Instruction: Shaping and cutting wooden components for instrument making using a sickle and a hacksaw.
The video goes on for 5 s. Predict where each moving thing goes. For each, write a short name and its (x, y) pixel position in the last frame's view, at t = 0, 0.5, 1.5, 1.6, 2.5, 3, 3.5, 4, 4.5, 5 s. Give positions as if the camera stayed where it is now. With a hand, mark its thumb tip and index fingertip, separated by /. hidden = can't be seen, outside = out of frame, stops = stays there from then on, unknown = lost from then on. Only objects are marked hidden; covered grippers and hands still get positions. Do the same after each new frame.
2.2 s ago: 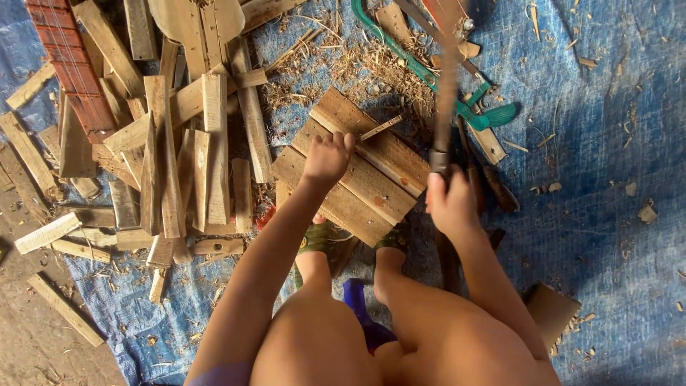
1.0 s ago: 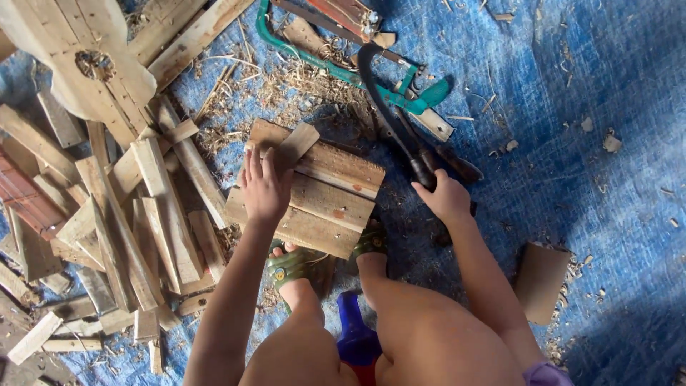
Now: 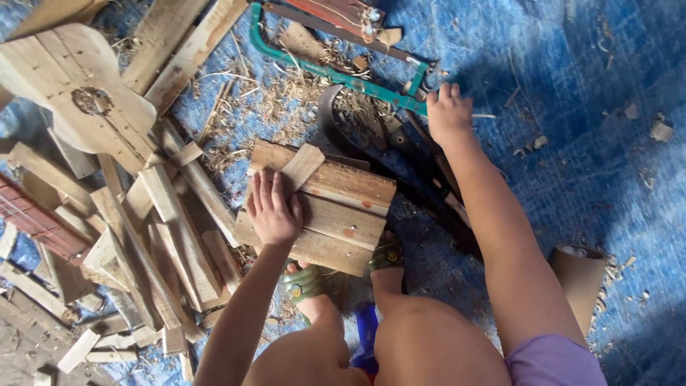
teal hacksaw: (348, 73) (352, 84) (315, 128) (308, 133) (316, 155) (325, 164) (291, 133) (331, 175) (295, 138) (301, 146)
left hand: (298, 194)/(277, 172) (302, 191)/(282, 169) (318, 201)/(280, 170) (319, 200)/(280, 170) (298, 189)/(276, 169) stops
right hand: (432, 111)/(436, 95) (424, 141)/(427, 116) (372, 219)/(376, 222) (364, 219)/(368, 222) (375, 240)/(386, 251) (393, 248)/(403, 261) (363, 213)/(369, 220) (402, 260)/(414, 275) (370, 219)/(376, 218) (374, 230)/(382, 239)

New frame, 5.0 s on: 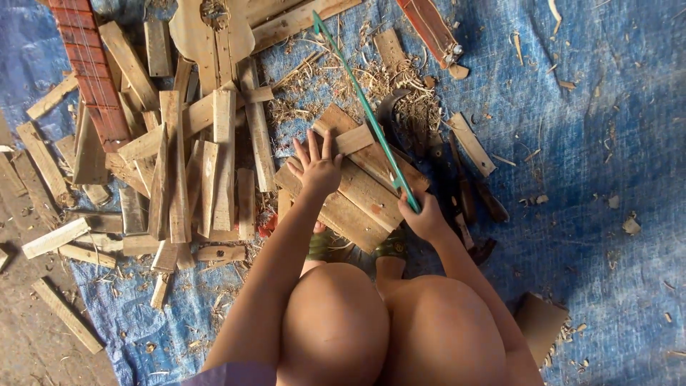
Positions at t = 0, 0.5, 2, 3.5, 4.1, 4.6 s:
teal hacksaw: (368, 109) (376, 126) (381, 133) (371, 112) (366, 118) (365, 107)
left hand: (340, 152)/(326, 130) (342, 154)/(329, 132) (343, 156)/(332, 133) (356, 144)/(342, 125) (357, 157)/(348, 129) (357, 154)/(347, 127)
right hand: (400, 202)/(406, 212) (408, 212)/(420, 230) (418, 228)/(426, 240) (403, 209)/(412, 216) (405, 209)/(419, 221) (397, 192)/(404, 201)

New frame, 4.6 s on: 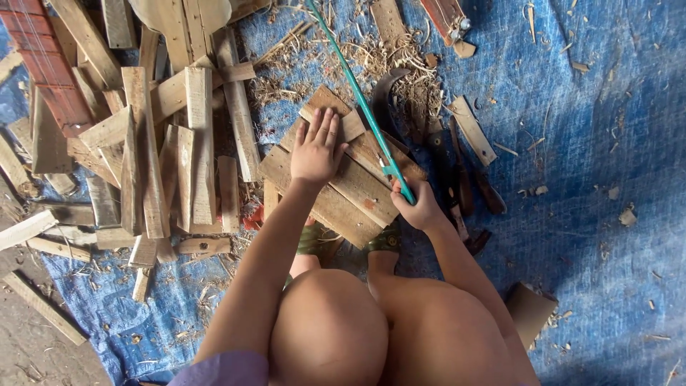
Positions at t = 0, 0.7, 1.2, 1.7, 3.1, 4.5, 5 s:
teal hacksaw: (359, 96) (372, 129) (362, 104) (360, 109) (345, 86) (376, 134) (392, 143)
right hand: (394, 194)/(402, 203) (415, 227)/(430, 243) (398, 203)/(403, 213) (402, 196)/(414, 216) (390, 176)/(391, 178) (425, 229)/(433, 249) (443, 243)/(454, 260)

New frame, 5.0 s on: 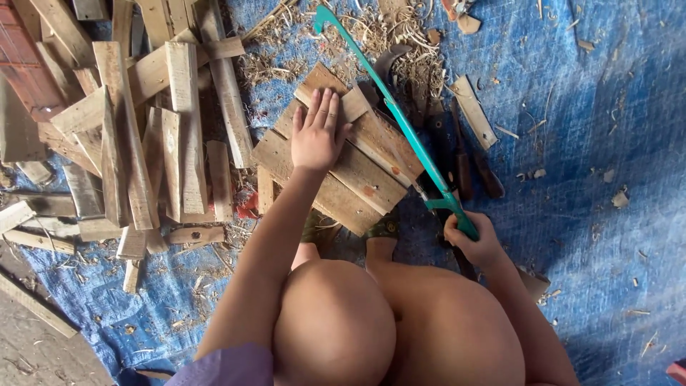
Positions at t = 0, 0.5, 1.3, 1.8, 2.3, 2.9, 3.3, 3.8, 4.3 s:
teal hacksaw: (394, 121) (378, 84) (355, 82) (361, 80) (362, 82) (360, 78) (364, 80) (387, 112) (368, 89)
right hand: (446, 225)/(456, 242) (410, 182)/(419, 198) (395, 173)/(402, 182) (399, 173)/(405, 179) (398, 174)/(407, 184) (407, 171)/(415, 179) (409, 174)/(416, 185) (443, 216)/(449, 234) (417, 185)/(424, 199)

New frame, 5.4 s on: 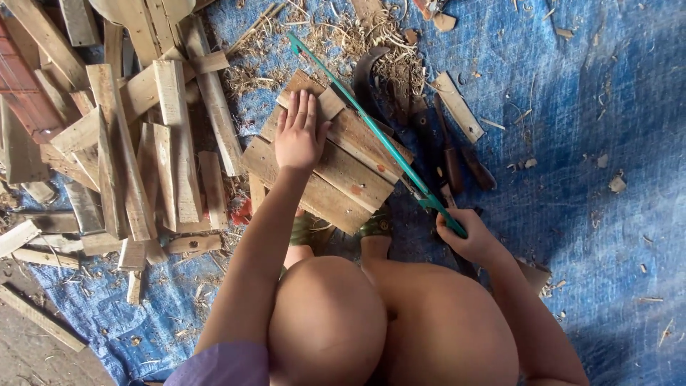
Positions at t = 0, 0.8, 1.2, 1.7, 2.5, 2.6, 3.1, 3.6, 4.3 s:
teal hacksaw: (375, 129) (339, 92) (362, 125) (353, 106) (329, 73) (344, 85) (374, 110) (372, 114) (406, 93)
left hand: (331, 124)/(312, 94) (329, 123)/(312, 94) (327, 120)/(309, 91) (322, 116)/(305, 87) (328, 119)/(312, 90) (328, 119)/(312, 89) (327, 121)/(312, 89) (330, 124)/(314, 89) (312, 109)/(305, 107)
right hand: (437, 222)/(446, 240) (390, 184)/(397, 184) (421, 215)/(430, 230) (416, 193)/(431, 209) (391, 166)/(401, 185) (400, 184)/(411, 201) (428, 213)/(433, 228) (421, 223)/(426, 238) (437, 203)/(440, 220)

